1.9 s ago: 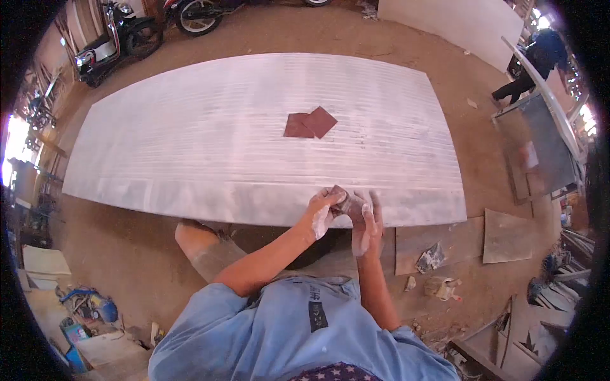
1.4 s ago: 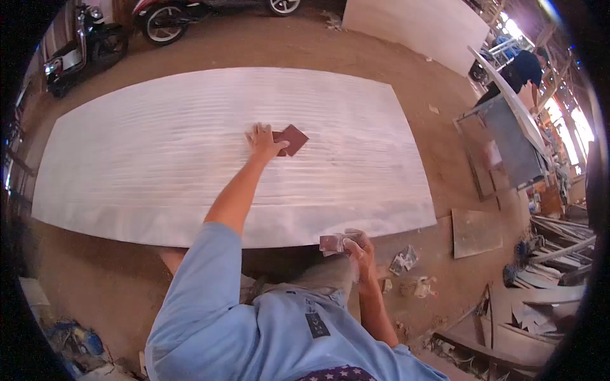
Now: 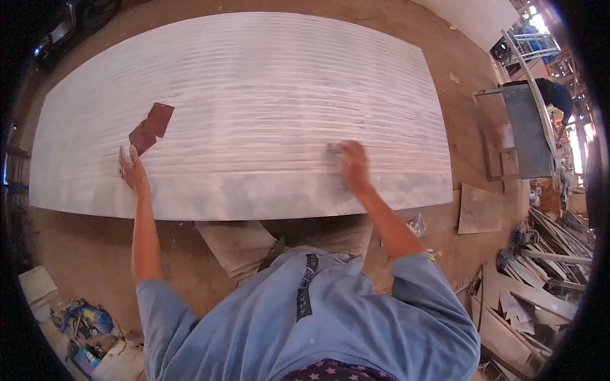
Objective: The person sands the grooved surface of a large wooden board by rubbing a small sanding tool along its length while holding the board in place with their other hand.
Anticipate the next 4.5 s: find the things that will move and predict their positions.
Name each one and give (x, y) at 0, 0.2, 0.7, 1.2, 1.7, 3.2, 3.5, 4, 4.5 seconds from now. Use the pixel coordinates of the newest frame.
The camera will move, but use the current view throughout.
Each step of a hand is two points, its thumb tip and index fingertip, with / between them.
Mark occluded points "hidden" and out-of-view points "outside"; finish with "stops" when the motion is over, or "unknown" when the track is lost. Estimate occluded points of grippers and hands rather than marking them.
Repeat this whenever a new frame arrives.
small folded sandpaper piece: (334, 149) (299, 147) (267, 146) (306, 146) (332, 143) (269, 142) (151, 150) (264, 142) (191, 142)
left hand: (132, 147)/(121, 147) (129, 152)/(119, 150) (131, 174)/(122, 167) (133, 180)/(123, 173) stops
right hand: (343, 158)/(338, 147) (311, 154)/(301, 145) (277, 152)/(270, 143) (316, 150)/(309, 141) (342, 150)/(332, 142) (273, 149)/(266, 139) (162, 148)/(156, 144) (271, 148)/(262, 137) (201, 147)/(197, 141)

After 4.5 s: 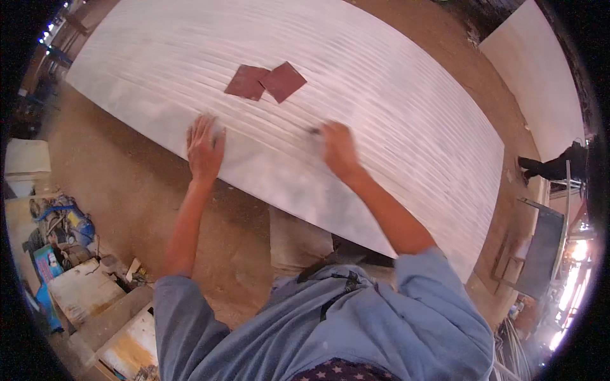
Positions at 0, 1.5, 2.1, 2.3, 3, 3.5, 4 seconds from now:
small folded sandpaper piece: (315, 130) (414, 186) (446, 207) (391, 167) (400, 176) (410, 182) (268, 99)
left hand: (221, 131)/(214, 116) (226, 130)/(220, 114) (224, 132)/(218, 116) (243, 132)/(242, 113) (216, 102)/(209, 87) (172, 117)/(159, 106) (163, 112)/(151, 108)
right hand: (324, 142)/(322, 134) (418, 194)/(420, 182) (443, 213)/(443, 203) (395, 174)/(396, 163) (406, 185)/(405, 173) (414, 189)/(413, 179) (281, 109)/(278, 100)

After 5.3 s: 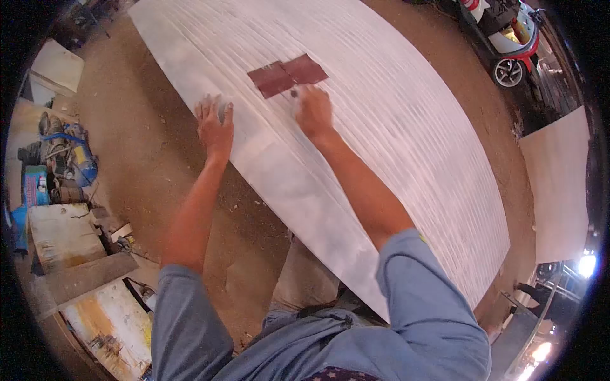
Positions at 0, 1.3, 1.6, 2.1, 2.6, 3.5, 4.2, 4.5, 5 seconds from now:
small folded sandpaper piece: (295, 93) (335, 144) (321, 124) (315, 115) (352, 151) (428, 261) (437, 278) (453, 309) (444, 293)
left hand: (230, 106)/(217, 95) (231, 106)/(219, 95) (230, 107)/(218, 96) (230, 107)/(219, 97) (226, 105)/(217, 93) (342, 223)/(343, 204) stops
right hand: (301, 100)/(300, 93) (339, 152)/(339, 145) (331, 137)/(329, 128) (321, 123)/(318, 119) (358, 161)/(356, 152) (429, 267)/(428, 262) (437, 282)/(436, 277) (451, 314)/(457, 309) (446, 297)/(447, 292)

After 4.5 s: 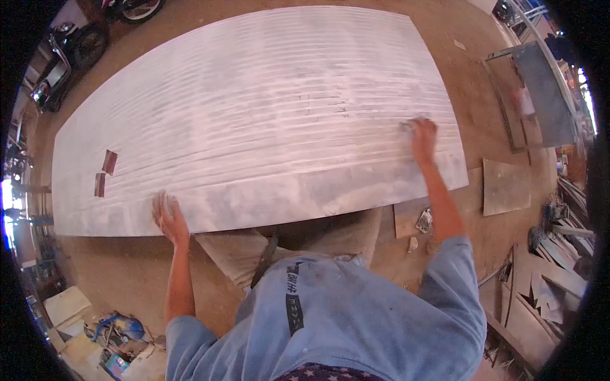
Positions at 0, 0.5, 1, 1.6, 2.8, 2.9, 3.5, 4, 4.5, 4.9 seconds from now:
small folded sandpaper piece: (406, 126) (356, 129) (244, 133) (310, 126) (343, 118) (338, 119) (292, 125) (150, 159) (202, 144) (132, 166)
left hand: (174, 199)/(163, 192) (175, 201)/(165, 193) (174, 202)/(164, 195) (171, 204)/(161, 195) (127, 205)/(118, 201) stops
right hand: (413, 131)/(409, 120) (362, 130)/(358, 125) (251, 137)/(248, 133) (318, 127)/(311, 121) (352, 123)/(344, 113) (343, 125)/(335, 116) (301, 129)/(292, 120) (160, 156)/(157, 156) (212, 147)/(201, 140) (135, 164)/(133, 160)

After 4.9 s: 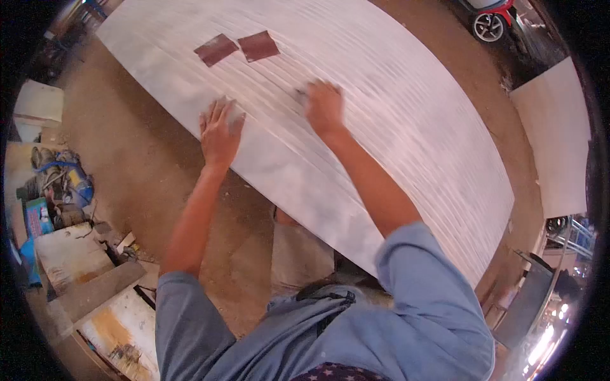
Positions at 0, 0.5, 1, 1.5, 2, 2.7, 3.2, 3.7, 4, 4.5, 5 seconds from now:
small folded sandpaper piece: (301, 93) (352, 138) (413, 196) (409, 191) (454, 273) (448, 249) (471, 263) (463, 262) (463, 261) (476, 280) (483, 288)
left hand: (241, 116)/(232, 100) (242, 116)/(232, 100) (240, 118)/(231, 101) (404, 211)/(408, 190) (450, 292)/(455, 270) (445, 246)/(449, 247) (468, 262)/(471, 262) (461, 260)/(465, 263) (461, 260)/(464, 262) (475, 279)/(475, 277) (482, 286)/(483, 286)
right hand: (309, 98)/(308, 90) (358, 145)/(356, 130) (417, 207)/(417, 195) (417, 203)/(415, 194) (453, 278)/(458, 272) (470, 309)/(472, 308) (467, 301)/(465, 302) stops

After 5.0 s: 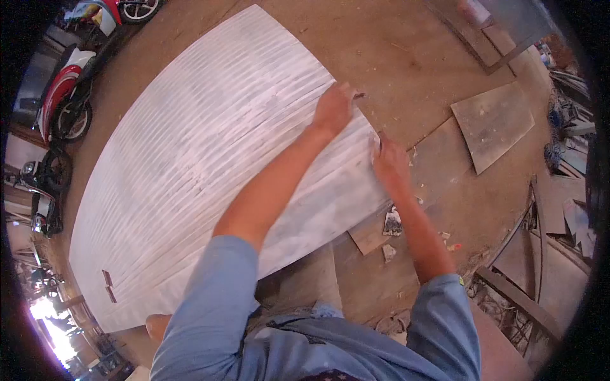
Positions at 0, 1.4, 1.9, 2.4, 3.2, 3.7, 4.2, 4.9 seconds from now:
small folded sandpaper piece: (357, 96) (284, 143) (245, 171) (157, 243) (185, 218) (190, 217) (204, 208) (318, 124)
left hand: (349, 102)/(354, 95) (280, 149)/(284, 144) (244, 173)/(245, 171) (160, 242)/(161, 241) (186, 221)/(186, 218) (188, 222)/(190, 217) (202, 212)/(207, 208) (316, 128)/(317, 125)
right hand: (375, 141)/(381, 138) (373, 139)/(383, 133) (370, 139)/(382, 134) (375, 135)/(386, 126) (375, 133)/(388, 127) (371, 134)/(382, 128) (374, 137)/(384, 134) (373, 139)/(381, 136)

